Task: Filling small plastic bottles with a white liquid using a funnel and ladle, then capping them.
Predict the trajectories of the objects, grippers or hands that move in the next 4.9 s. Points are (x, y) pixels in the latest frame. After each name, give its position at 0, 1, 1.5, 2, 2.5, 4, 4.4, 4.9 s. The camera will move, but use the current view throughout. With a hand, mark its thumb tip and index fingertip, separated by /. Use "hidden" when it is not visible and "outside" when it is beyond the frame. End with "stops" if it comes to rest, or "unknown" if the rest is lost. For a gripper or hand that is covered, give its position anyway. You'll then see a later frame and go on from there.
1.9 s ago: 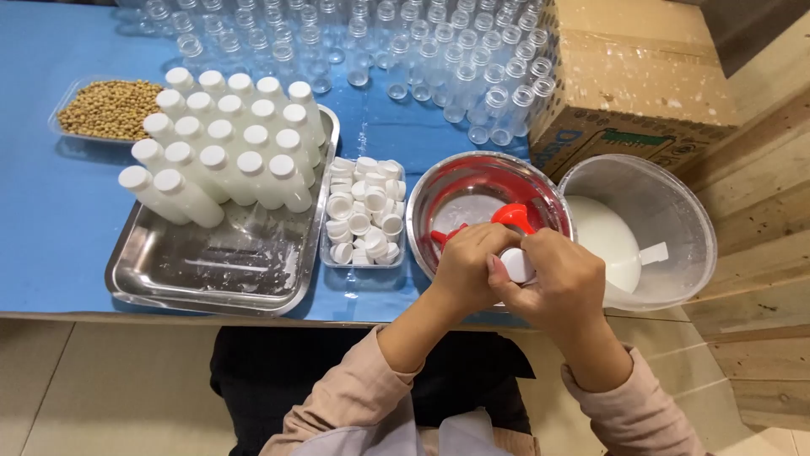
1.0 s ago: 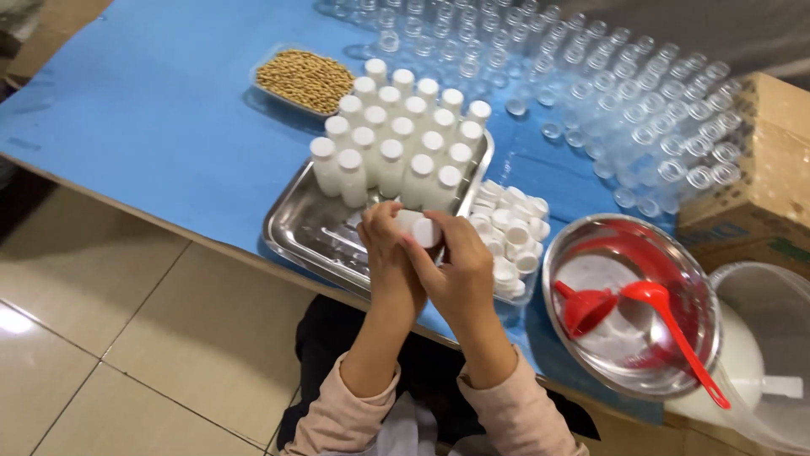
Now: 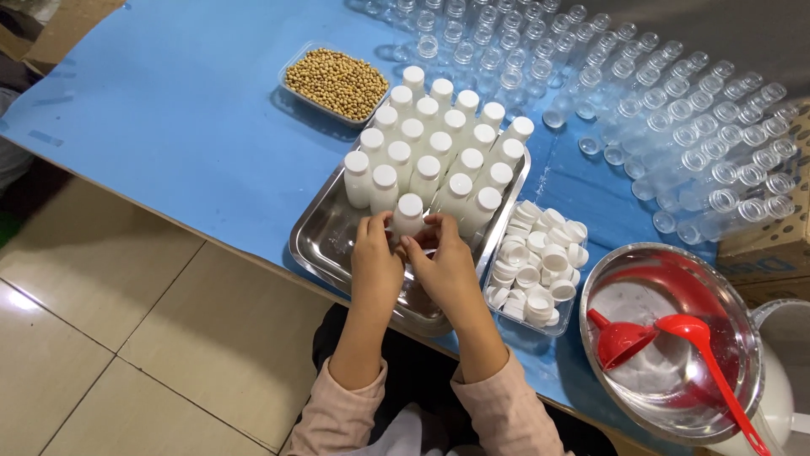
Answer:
filled white-capped plastic bottle: (408, 218) (409, 201) stops
clear uncapped plastic bottle: (691, 212) (691, 212) (691, 212) (691, 212) (702, 206) (733, 411) (691, 368) (677, 357)
red plastic funnel: (620, 341) (620, 341) (620, 341) (620, 341) (620, 341) (636, 346) (685, 320) (699, 319)
left hand: (400, 247)/(389, 218) (413, 254)/(409, 241) (588, 310)/(580, 286) (697, 240)/(686, 223) (674, 221)/(678, 187) (638, 321)/(615, 320) (640, 290)/(631, 311) (635, 290)/(639, 316)
right hand: (405, 239)/(426, 221) (412, 255)/(421, 243) (592, 357)/(604, 329) (774, 265)/(792, 255) (701, 211)/(731, 199) (735, 416)/(765, 403) (683, 368)/(716, 355) (697, 360)/(759, 338)

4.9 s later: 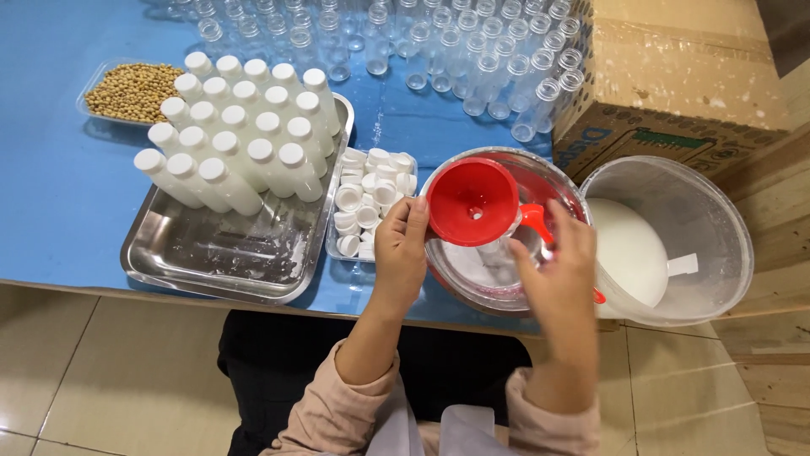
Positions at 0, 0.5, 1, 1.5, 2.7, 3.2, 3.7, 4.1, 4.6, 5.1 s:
red plastic funnel: (472, 203) (520, 196) (522, 200) (528, 209) (516, 212) stops
red plastic ladle: (542, 229) (542, 229) (557, 251) (568, 254) hidden (602, 232) (648, 236) (602, 230) (661, 270) (614, 210)
left hand: (419, 197)/(438, 220) (472, 186)/(483, 212) (486, 183)/(478, 207) (496, 184)/(479, 207) (494, 182)/(476, 219) (491, 177)/(470, 215) (491, 173)/(471, 211) (491, 173)/(473, 211) (492, 174)/(466, 207) (491, 176)/(473, 212)
right hand: (510, 242)/(552, 203) (595, 284)/(615, 260) (554, 280)/(575, 259) (565, 274)/(576, 265) (652, 273)/(652, 276) (618, 233)/(611, 246) (656, 241)/(670, 249) (610, 237)/(608, 244) (714, 290)/(704, 297) (628, 223)/(629, 228)

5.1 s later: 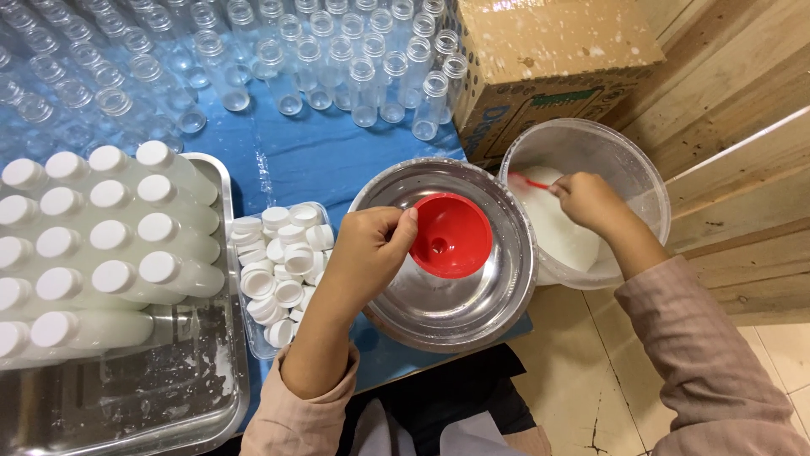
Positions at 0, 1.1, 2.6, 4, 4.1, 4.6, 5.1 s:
red plastic ladle: (537, 184) (560, 175) (575, 198) (549, 247) (527, 252) (491, 257) (542, 248)
right hand: (552, 190)/(554, 192) (591, 185)/(590, 194) (594, 175)/(587, 188) (655, 250)/(612, 260) (605, 253)/(575, 264) (526, 301)/(515, 273) (582, 343)/(567, 317)

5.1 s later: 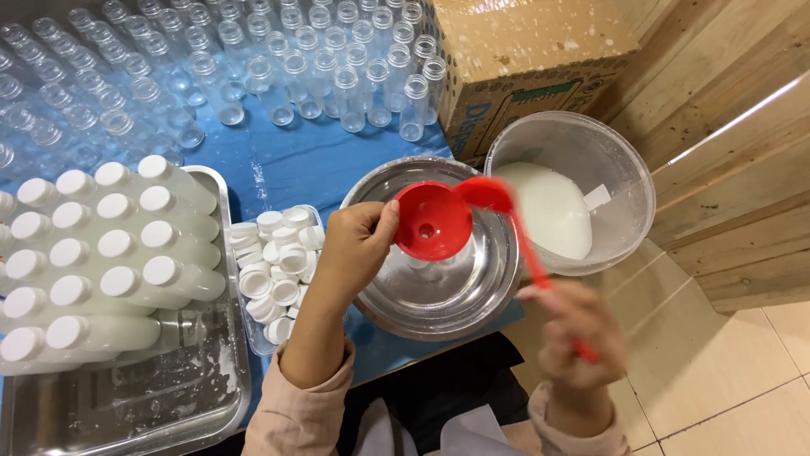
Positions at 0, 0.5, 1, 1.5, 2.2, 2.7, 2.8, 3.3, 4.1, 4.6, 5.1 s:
red plastic ladle: (519, 234) (581, 192) (584, 198) (601, 195) (480, 231) (470, 244) (469, 246) (505, 242) (568, 196) (591, 198) (550, 208)
left hand: (397, 204)/(387, 247) (395, 197)/(403, 238) (395, 197)/(405, 235) (396, 202)/(388, 246) (396, 203)/(381, 245) (394, 201)/(382, 244) (394, 200)/(386, 245) (393, 199)/(392, 244) (397, 197)/(404, 241) (395, 202)/(392, 246) (395, 199)/(389, 247)
right hand: (561, 323)/(547, 299) (587, 193)/(586, 189) (611, 183)/(604, 186) (674, 176)/(642, 195) (529, 229)/(519, 225) (498, 287)/(498, 258) (495, 295)/(496, 266) (536, 306)/(529, 288) (575, 190)/(573, 187) (636, 192)/(620, 194) (634, 211)/(602, 205)

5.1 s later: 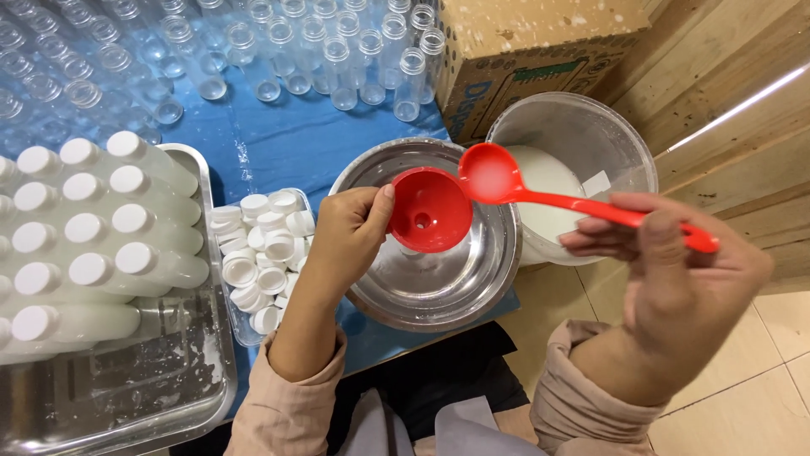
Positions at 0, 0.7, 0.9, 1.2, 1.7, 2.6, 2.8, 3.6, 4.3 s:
red plastic ladle: (557, 200) (467, 234) (465, 236) (461, 239) (588, 195) (576, 178) (587, 185) (516, 219) (467, 239)
left hand: (391, 186)/(383, 236) (390, 185)/(381, 235) (389, 185)/(387, 231) (390, 185)/(393, 229) (389, 186)/(389, 234) (391, 185)/(401, 226) (393, 188)/(388, 237) (394, 189)/(379, 236) (393, 187)/(378, 233)
right hand: (651, 207)/(612, 198) (499, 283)/(498, 255) (493, 292)/(492, 266) (483, 303)/(483, 276) (620, 241)/(616, 221) (583, 174)/(582, 171) (618, 175)/(608, 178) (577, 228)/(565, 221) (494, 291)/(500, 259)

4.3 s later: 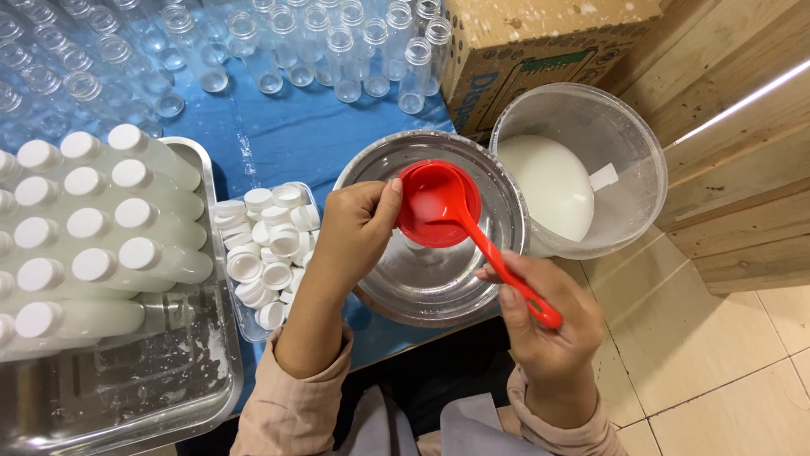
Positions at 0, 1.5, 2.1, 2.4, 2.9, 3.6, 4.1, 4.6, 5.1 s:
red plastic ladle: (476, 234) (572, 166) (611, 162) (599, 190) (493, 222) (469, 239) (484, 240) (588, 169) (560, 170)
left hand: (398, 182)/(383, 228) (399, 181)/(406, 226) (400, 184)/(395, 231) (400, 185)/(389, 232) (400, 184)/(377, 227) (398, 180)/(387, 228) (398, 180)/(387, 227) (398, 178)/(403, 226) (397, 179)/(407, 220)
right hand: (504, 288)/(509, 255) (575, 163)/(573, 161) (670, 154)/(650, 157) (696, 173)/(658, 182) (529, 235)/(526, 223) (487, 310)/(484, 286) (514, 326)/(508, 298) (594, 176)/(596, 168) (573, 164)/(573, 161)

